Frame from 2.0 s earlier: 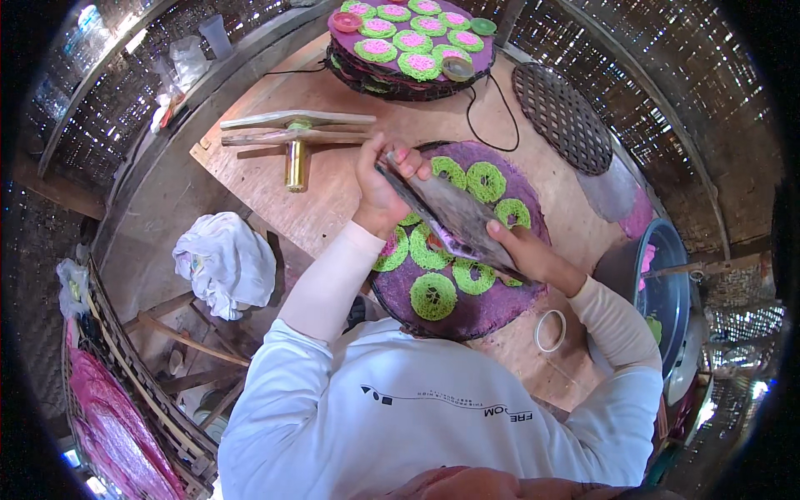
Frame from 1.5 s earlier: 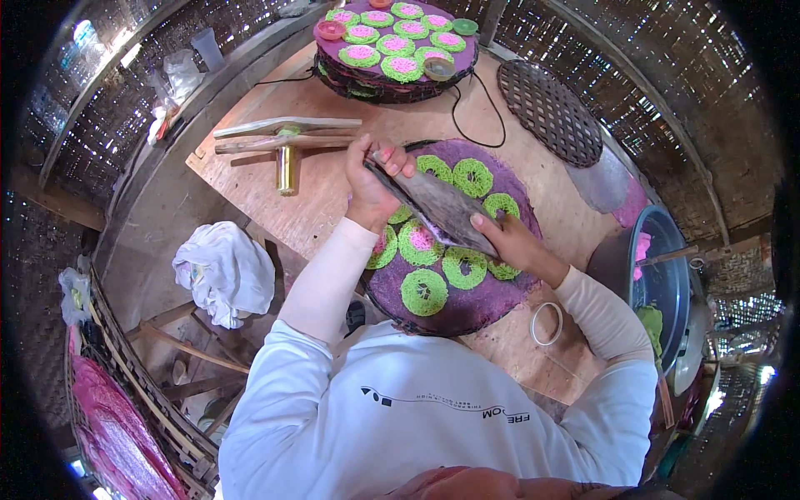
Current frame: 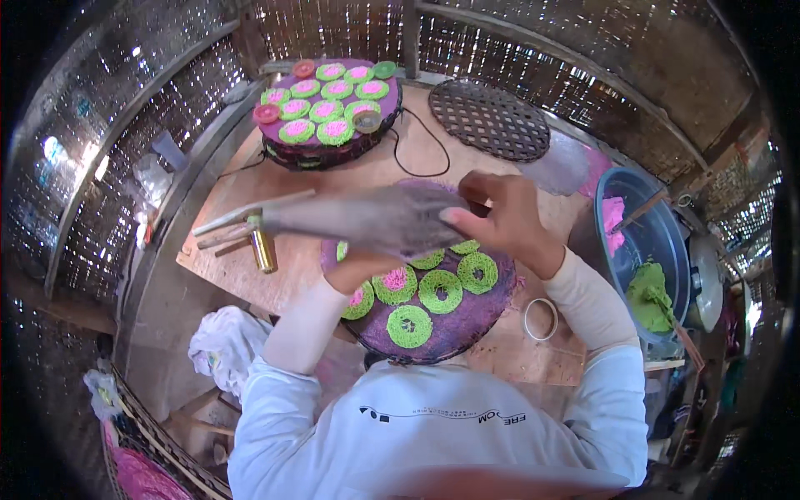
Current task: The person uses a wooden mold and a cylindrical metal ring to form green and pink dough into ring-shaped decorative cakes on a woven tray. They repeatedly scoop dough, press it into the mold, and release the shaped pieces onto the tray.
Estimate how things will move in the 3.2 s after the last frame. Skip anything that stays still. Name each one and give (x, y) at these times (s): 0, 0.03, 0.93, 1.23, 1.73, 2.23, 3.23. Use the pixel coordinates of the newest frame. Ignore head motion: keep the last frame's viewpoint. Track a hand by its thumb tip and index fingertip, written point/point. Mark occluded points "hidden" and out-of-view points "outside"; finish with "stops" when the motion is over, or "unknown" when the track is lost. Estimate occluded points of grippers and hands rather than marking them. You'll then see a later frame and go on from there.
dark wooden press mold with dough cup: (381, 247) (390, 252) (427, 292) (387, 239) (443, 273) (523, 265) (476, 278)
dark wooden plunger with white piston: (394, 219) (403, 226) (606, 240) (506, 140) (496, 179) (544, 180) (502, 193)
wooden spatula for pink dough: (640, 210) (640, 210) (640, 210) (640, 210) (651, 236) (659, 203) (635, 238)
left hand: (436, 251)/(437, 213) (442, 257)/(442, 221) (443, 319)/(448, 295) (410, 178)/(387, 158) (455, 223)/(429, 200) (540, 228)/(499, 197) (496, 252)/(471, 230)
right hand: (444, 208)/(468, 201) (455, 206)/(475, 192) (692, 227)/(686, 223) (573, 201)/(560, 197) (625, 247)/(627, 248) (653, 207)/(653, 208) (614, 243)/(616, 245)

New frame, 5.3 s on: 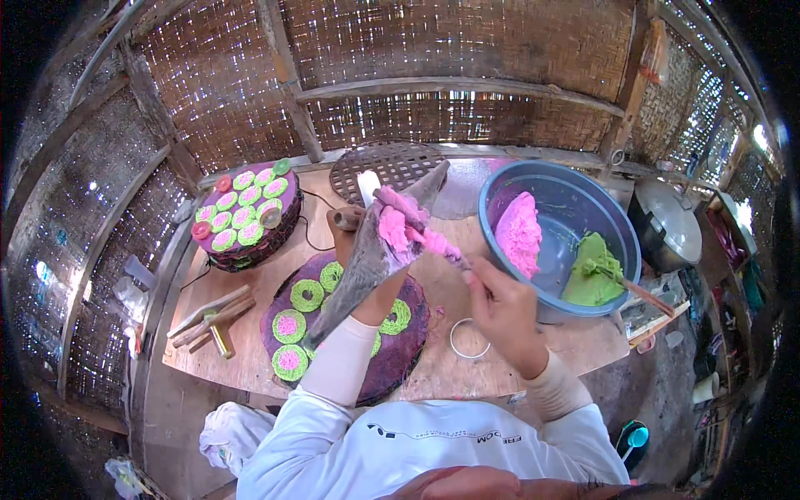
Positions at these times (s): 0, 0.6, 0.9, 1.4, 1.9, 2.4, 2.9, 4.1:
dark wooden press mold with dough cup: (385, 240) (384, 228) (342, 226) (295, 291) (332, 333) (363, 378) (313, 359) (338, 335)
dark wooden plunger with white piston: (365, 200) (371, 199) (389, 243) (380, 331) (413, 280) (370, 344) (315, 325) (342, 310)
wooden spatula for pink dough: (448, 250) (453, 260) (528, 241) (556, 280) (556, 280) (556, 280) hidden hidden
left hand: (370, 220)/(382, 207) (356, 213)/(383, 197) (372, 220)/(351, 203) (316, 282)/(332, 262) (375, 338)/(354, 313) (396, 387)/(382, 351) (205, 329)/(230, 298) (252, 299)/(268, 309)
right hand: (475, 279)/(476, 259) (482, 285)/(481, 270) (546, 265)/(545, 256) (415, 296)/(342, 339) (401, 296)/(398, 251) (383, 382)/(369, 326) (369, 324)/(373, 350) (376, 298)/(386, 319)

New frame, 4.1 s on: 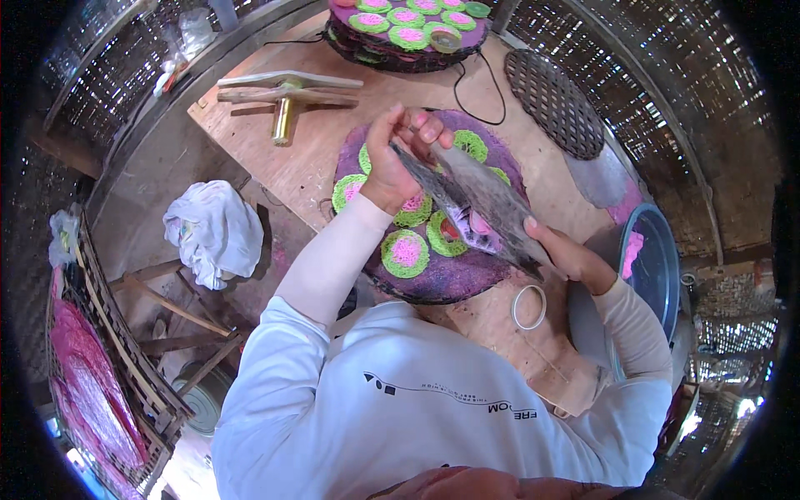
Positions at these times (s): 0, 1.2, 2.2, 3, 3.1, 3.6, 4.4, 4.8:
dark wooden press mold with dough cup: (460, 220) (508, 225) (508, 179) (489, 135) (479, 139) (471, 119) (436, 126) (510, 102)
dark wooden plunger with white piston: (488, 200) (524, 205) (521, 162) (498, 120) (488, 121) (479, 103) (446, 115) (521, 94)
left hand: (394, 104)/(409, 130) (484, 115)/(482, 134) (478, 80)/(481, 96) (446, 41)/(453, 59) (436, 49)/(441, 66) (419, 31)/(424, 49) (376, 46)/(381, 63) (360, 21)/(367, 22)
right hand: (524, 217)/(500, 237) (551, 231)/(539, 270) (547, 182)/(536, 225) (529, 135)/(521, 178) (518, 137)/(518, 179) (510, 120)/(513, 159) (474, 124)/(485, 155) (539, 130)/(524, 143)

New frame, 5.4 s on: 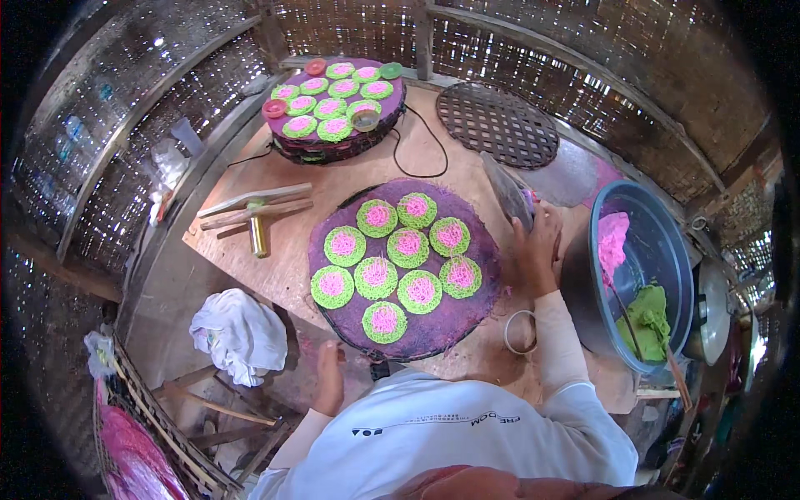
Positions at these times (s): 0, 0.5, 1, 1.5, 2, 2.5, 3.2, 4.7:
dark wooden plunger with white piston: (505, 191) (515, 204) stops
lined round tray of green and pink cakes: (402, 267) (406, 268) (397, 241) (346, 70) (344, 90) (335, 87) stops
left hand: (331, 343)/(339, 349) (345, 342)/(356, 349) (288, 308)/(303, 319) (265, 90)/(271, 103) (276, 107)/(272, 116) (293, 198)/(285, 188) (339, 268)/(332, 245) (336, 268)/(329, 247)
right hand: (517, 221)/(533, 214) (490, 245)/(487, 240) (511, 234)/(503, 229) (432, 83)/(434, 83) (417, 100)/(422, 104) (388, 179)/(388, 173) (351, 179)/(348, 159) (488, 138)/(500, 139)

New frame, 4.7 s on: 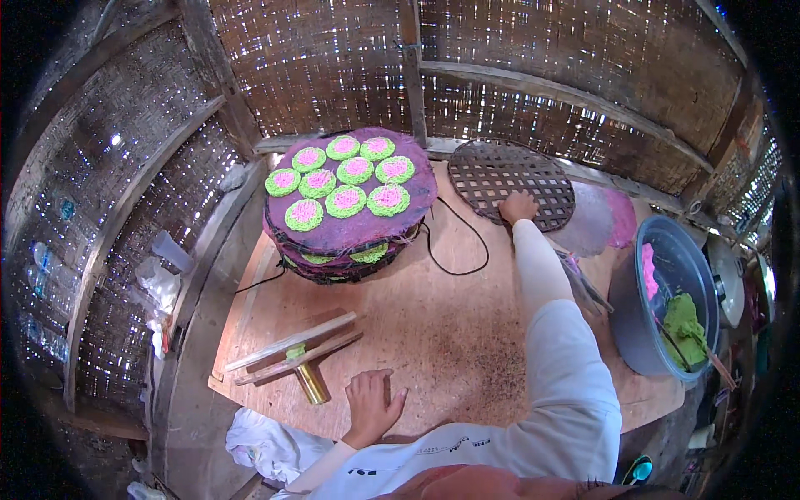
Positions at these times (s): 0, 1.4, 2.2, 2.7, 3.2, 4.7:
dark woven lattice tray: (510, 185) (475, 384) stops
round pink plastic liner: hidden hidden hidden hidden outside (490, 367)
left hand: (403, 393)/(388, 374) outside unknown
right hand: (503, 202)/(513, 199) (521, 421)/(524, 409) unknown

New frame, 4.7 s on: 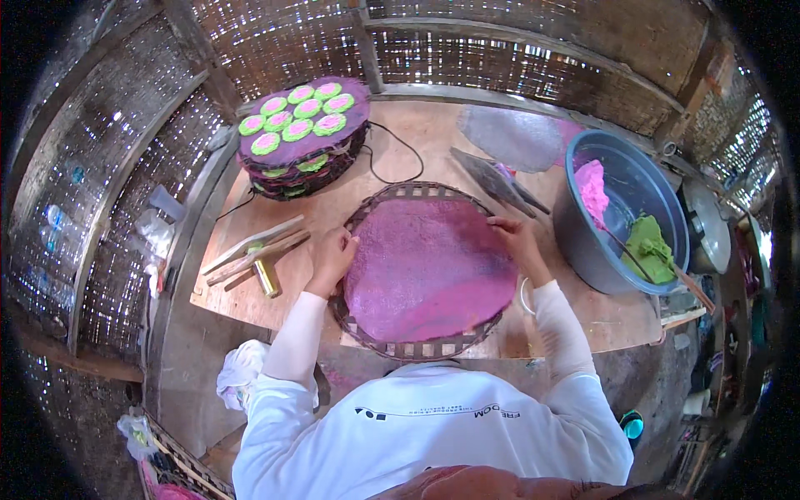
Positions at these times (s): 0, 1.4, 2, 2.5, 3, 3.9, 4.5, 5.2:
white shaping ring: (530, 296) (530, 296) (530, 296) (530, 296) (530, 296) (530, 296) (384, 292) (374, 295)
pale wooden press with brass cylinder: (256, 251) (264, 256) (362, 251) (369, 258) (373, 271) (382, 263) (408, 261) (369, 255)
left hand: (354, 239)/(346, 242) (282, 267)/(273, 259) (380, 282)/(373, 256) (256, 186)/(278, 177) (284, 219)/(294, 239) (293, 217)/(302, 237) (391, 263)/(398, 258) (381, 273)/(374, 236)
right hand: (491, 226)/(486, 219) (396, 286)/(394, 267) (396, 275)/(400, 287) (415, 270)/(422, 301) (404, 276)/(437, 302) (406, 276)/(451, 282) (433, 282)/(458, 292) (402, 283)/(435, 280)

